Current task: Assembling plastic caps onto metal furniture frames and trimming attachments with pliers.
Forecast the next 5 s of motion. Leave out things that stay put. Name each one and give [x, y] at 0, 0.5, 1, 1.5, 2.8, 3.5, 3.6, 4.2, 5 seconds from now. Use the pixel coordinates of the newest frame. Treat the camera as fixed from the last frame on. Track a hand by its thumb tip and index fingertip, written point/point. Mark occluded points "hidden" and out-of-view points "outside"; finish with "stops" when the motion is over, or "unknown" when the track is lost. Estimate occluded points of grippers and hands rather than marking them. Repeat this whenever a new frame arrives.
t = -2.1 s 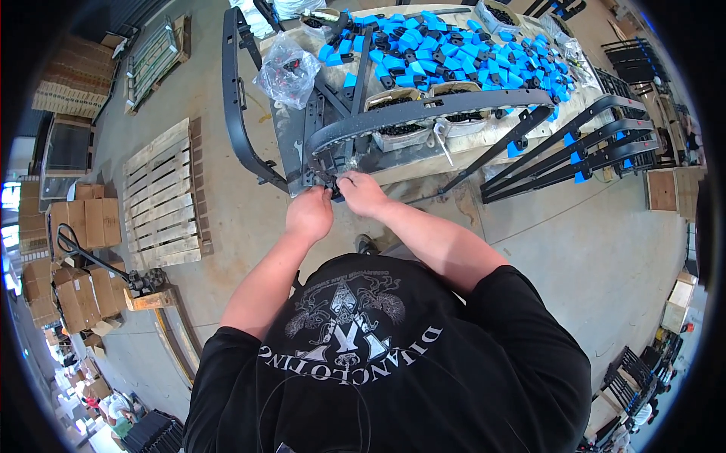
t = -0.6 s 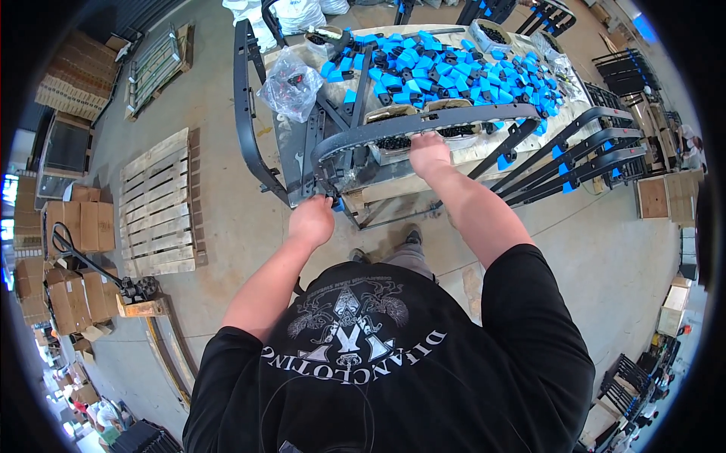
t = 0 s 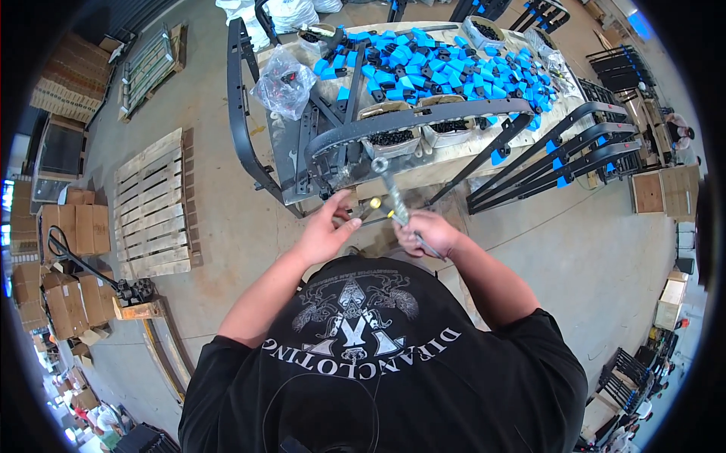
silver ratchet wrench: [395, 198] [409, 207] [390, 211] [404, 228] [385, 226] [350, 201] [345, 202] [349, 199] [339, 229]
yellow and black T-handle hex key: [391, 217] [303, 221] [299, 208] [299, 206] [303, 208] [305, 203] [303, 204] [307, 203] [299, 206]
left hand: [354, 217]/[351, 210] [309, 224]/[306, 219] [298, 196]/[302, 200] [296, 196]/[300, 203] [308, 198]/[306, 199] stops
right hand: [404, 227]/[399, 227] [390, 219]/[391, 217] [388, 225]/[389, 226] [402, 238]/[406, 243] [372, 222]/[374, 226] [345, 208]/[349, 197] [345, 208]/[349, 197] [340, 210]/[345, 207] [327, 219]/[330, 225]

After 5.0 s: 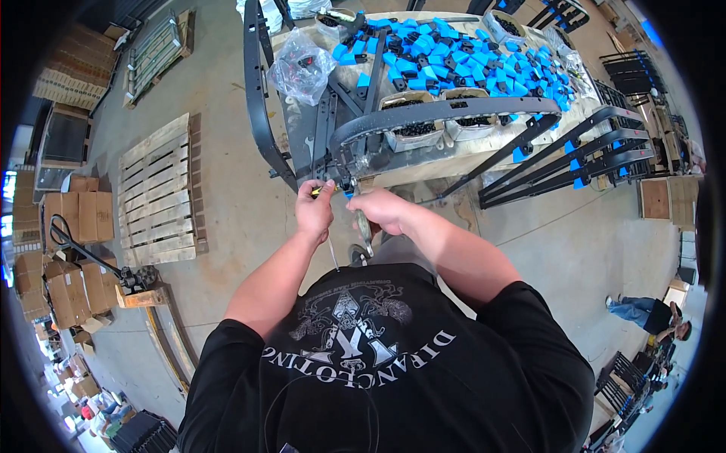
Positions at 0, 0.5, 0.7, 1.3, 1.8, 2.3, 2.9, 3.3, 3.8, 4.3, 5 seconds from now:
silver ratchet wrench: [362, 221] [367, 223] [368, 227] [353, 218] [360, 210] [365, 228] [362, 214] [360, 215] [364, 202] [364, 205] [398, 188]
left hand: [332, 180]/[328, 186] [332, 182]/[326, 187] [335, 180]/[328, 184] [326, 175]/[321, 179] [326, 178]/[319, 181] [329, 185]/[324, 190] [333, 181]/[327, 187] [333, 181]/[327, 190] [331, 184]/[327, 187] [340, 221]/[335, 220] [337, 188]/[332, 196]
right hand: [349, 209]/[351, 216] [354, 214]/[356, 215] [360, 208]/[360, 213] [346, 207]/[345, 205] [354, 204]/[358, 203] [353, 235]/[358, 234] [358, 221]/[366, 210] [358, 214]/[366, 207] [359, 217]/[364, 202] [359, 228]/[374, 199] [387, 205]/[387, 201]

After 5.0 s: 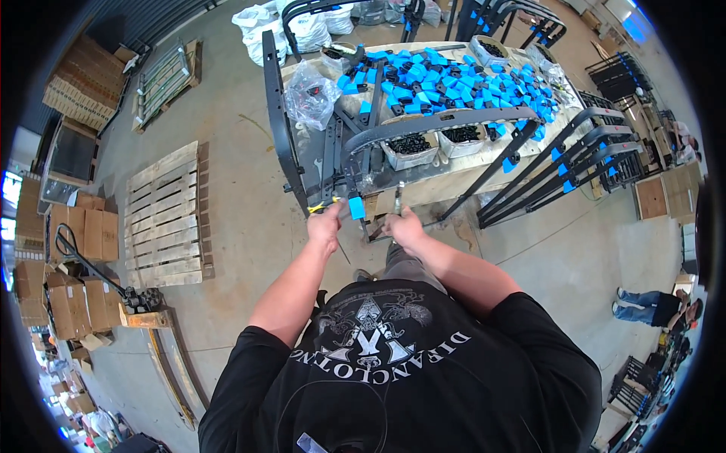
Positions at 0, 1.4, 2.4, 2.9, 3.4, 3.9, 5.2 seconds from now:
silver ratchet wrench: [398, 202] [478, 182] [483, 183] [497, 190] [497, 199] [496, 200] [489, 191]
yellow and black T-handle hex key: [324, 212] [515, 177] [506, 169] [508, 162] stops
left hand: [342, 203]/[337, 210] [499, 177]/[483, 165] [502, 184]/[493, 184] [510, 173]/[510, 177] [507, 183]/[503, 182] [505, 182]/[501, 185] [503, 185]/[501, 191]
right hand: [389, 218]/[389, 214] [528, 173]/[523, 171] [521, 151]/[514, 158] [516, 153]/[512, 160] [516, 155]/[519, 155] stops

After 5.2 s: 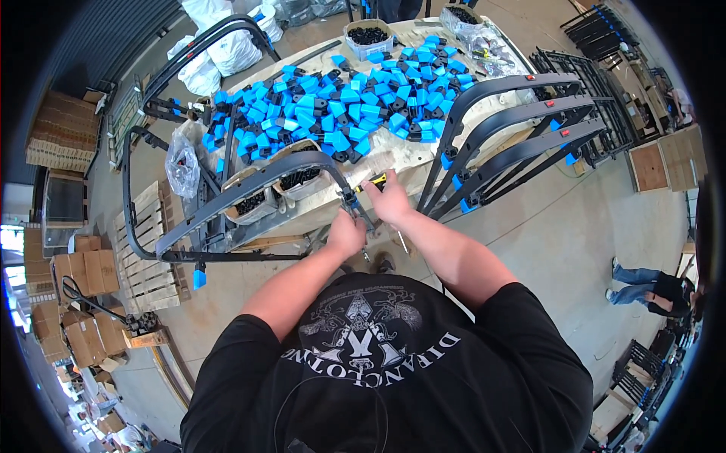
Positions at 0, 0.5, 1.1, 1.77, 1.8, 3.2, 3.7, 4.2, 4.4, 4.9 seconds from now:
black metal frame with blue caps: [238, 193] [238, 193] [238, 193] [238, 193] [238, 193] [247, 192] [259, 195] [269, 192] [272, 196] [278, 210]
silver ratchet wrench: [354, 224] [361, 232] [357, 223] [293, 218] [291, 215] [287, 196] stops
yellow and black T-handle hex key: [377, 183] [381, 184] [380, 188] [374, 184] [373, 183] [285, 161] stops
left hand: [361, 219]/[359, 226] [360, 216]/[358, 223] [360, 216]/[351, 215] [310, 221]/[308, 221] [307, 220]/[304, 217] [212, 265]/[214, 269] [224, 266]/[217, 266] [235, 274]/[225, 260] [235, 264]/[226, 251] [233, 264]/[226, 253]
right hand: [367, 184]/[387, 175] [368, 184]/[385, 174] [376, 220]/[389, 213] [364, 194]/[376, 173] [365, 192]/[379, 172] [357, 203]/[377, 196] [361, 211]/[379, 215] [360, 221]/[377, 198] [364, 221]/[378, 200] [363, 208]/[367, 192]

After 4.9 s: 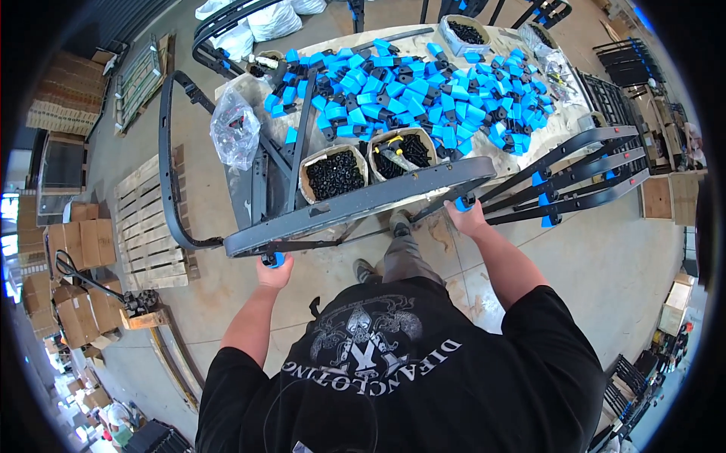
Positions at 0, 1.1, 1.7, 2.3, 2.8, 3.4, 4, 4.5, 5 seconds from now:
black metal frame with blue caps: [361, 202] [339, 208] stops
small red and black plastic insert: hidden hidden hidden hidden [302, 146] [313, 173] [314, 180] [319, 180] [332, 170]
left hand: [290, 259]/[281, 245] [232, 267]/[223, 260] [243, 146]/[244, 145] [252, 136]/[250, 132] [303, 165]/[300, 149] [318, 216]/[314, 204] [313, 220]/[316, 209] [319, 232]/[316, 209] [265, 270]/[262, 267]
right hand: [446, 209]/[450, 193] [402, 120]/[418, 99] [393, 129]/[404, 126] [389, 138]/[397, 134] [384, 127]/[397, 126] [385, 127]/[398, 122] [383, 128]/[397, 123] [384, 123]/[397, 120] [516, 146]/[517, 144]

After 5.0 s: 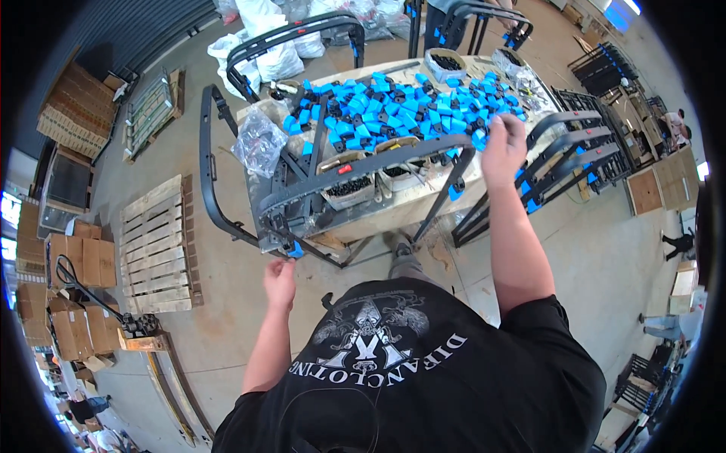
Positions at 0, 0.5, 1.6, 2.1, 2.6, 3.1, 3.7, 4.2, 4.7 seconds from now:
black metal frame with blue caps: [365, 165] [356, 161] [568, 188] [567, 167] stops
bare black metal frame: [206, 159] [206, 159] [206, 159] [206, 159] [206, 159] [206, 159] [178, 168] [191, 244] [284, 279]
small red and black plastic insert: [345, 170] [329, 169] [582, 189] [587, 171] [594, 165] [594, 165] hidden hidden hidden
left hand: [282, 258]/[279, 258] [297, 242]/[300, 250] [514, 229]/[510, 241] [524, 216]/[520, 228] [523, 224]/[512, 230] [333, 260]/[327, 266] [192, 212]/[198, 218] [253, 281]/[263, 289] [399, 263]/[379, 255]
right hand: [486, 123]/[487, 123] [441, 188]/[450, 197] [596, 212]/[593, 217] [589, 185]/[587, 189] [541, 256]/[539, 259] [527, 283]/[527, 283] [444, 255]/[445, 253] [465, 275]/[465, 271] [422, 275]/[409, 241]

